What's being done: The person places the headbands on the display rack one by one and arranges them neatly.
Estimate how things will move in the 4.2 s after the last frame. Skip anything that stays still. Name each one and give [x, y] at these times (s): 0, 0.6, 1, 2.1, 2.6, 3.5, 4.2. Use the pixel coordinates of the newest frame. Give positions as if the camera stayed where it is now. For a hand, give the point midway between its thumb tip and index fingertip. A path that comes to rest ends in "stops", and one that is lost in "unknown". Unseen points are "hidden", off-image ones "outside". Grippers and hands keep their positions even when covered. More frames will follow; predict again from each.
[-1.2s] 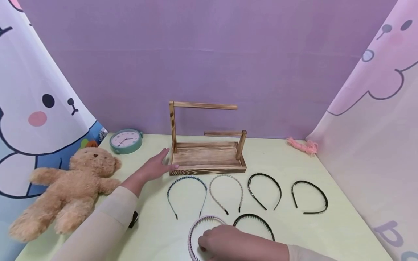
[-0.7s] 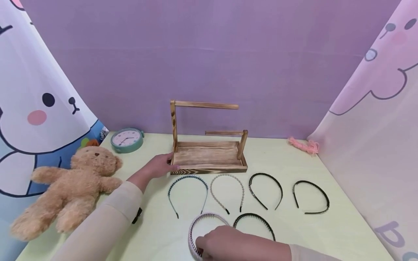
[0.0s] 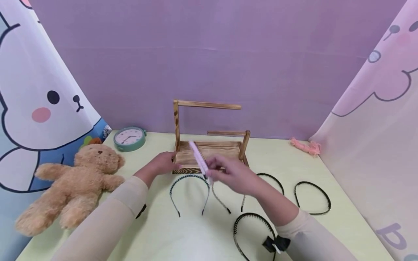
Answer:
pink toothed headband: [200, 160] [216, 138] [228, 139] [243, 143] stops
black toothed headband with beads: [255, 237] [255, 237] [255, 237] [255, 237] [255, 237] [253, 235] [228, 189]
right hand: [204, 172] [216, 146] [228, 147] [244, 151] [244, 174] [238, 248] [233, 200]

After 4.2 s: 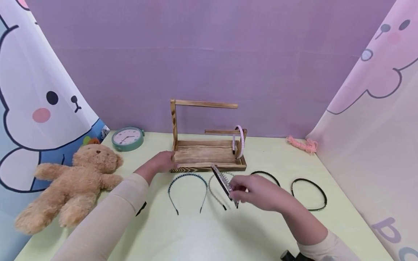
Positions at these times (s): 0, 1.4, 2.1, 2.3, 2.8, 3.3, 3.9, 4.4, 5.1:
black toothed headband with beads: [224, 186] [225, 139] [229, 140] stops
black rhinestone headband: [309, 194] [309, 194] [309, 194] [309, 194] [309, 194] [309, 194] [307, 194] [295, 189] [283, 170]
right hand: [229, 197] [225, 148] [229, 149] [230, 151] [243, 160] [274, 172] [295, 192] [291, 186] [280, 170]

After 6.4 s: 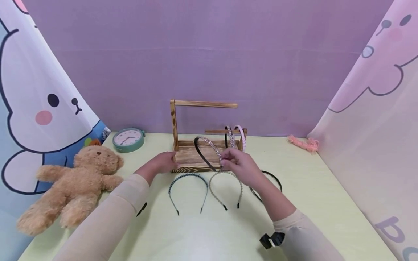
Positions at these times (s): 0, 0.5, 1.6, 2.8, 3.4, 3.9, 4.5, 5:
black rhinestone headband: [208, 154] [211, 139] [218, 142] stops
black headband with purple beads: [266, 187] [266, 187] [266, 187] [264, 184] [264, 160] [261, 129] [252, 106] [232, 100]
right hand: [219, 161] [215, 147] [219, 151] [249, 183] [259, 161] [263, 135] [253, 113] [233, 107]

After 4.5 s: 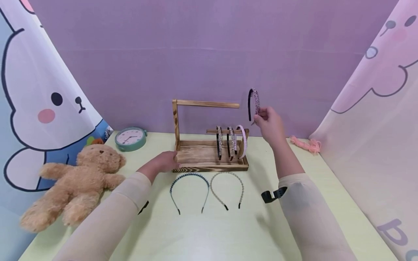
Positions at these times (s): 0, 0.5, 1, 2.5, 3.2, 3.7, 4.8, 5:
black headband with purple beads: [254, 106] [234, 100] [209, 102] [184, 113] stops
thin beige beaded headband: [227, 189] [227, 189] [227, 189] [227, 189] [227, 189] [227, 189] [236, 186] [240, 184]
right hand: [255, 113] [235, 107] [209, 111] [192, 125] [214, 156] [212, 188] [226, 191] [227, 189]

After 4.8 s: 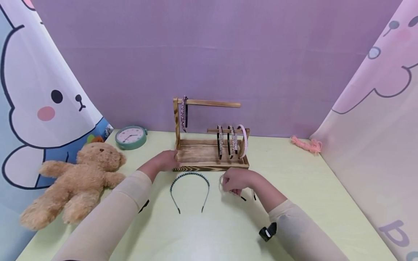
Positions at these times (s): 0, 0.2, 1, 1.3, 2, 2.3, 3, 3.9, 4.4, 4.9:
thin beige beaded headband: [236, 186] [240, 184] [263, 174] [264, 155] [263, 122] [260, 112] [238, 102] [200, 113] [197, 115] [196, 115]
right hand: [226, 190] [228, 189] [258, 166] [266, 149] [267, 128] [262, 122] [239, 113] [200, 122] [197, 125] [198, 128]

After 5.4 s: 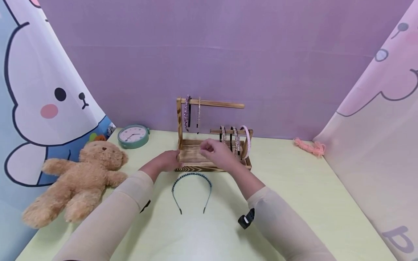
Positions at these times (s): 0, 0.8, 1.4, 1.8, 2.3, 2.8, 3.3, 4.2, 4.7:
thin blue beaded headband: [192, 191] [192, 191] [196, 190] [202, 190] [217, 182] [214, 172] [221, 122] [254, 96] [222, 100]
right hand: [198, 150] [176, 188] [177, 192] [184, 192] [201, 178] [213, 163] [231, 132] [254, 106] [224, 110]

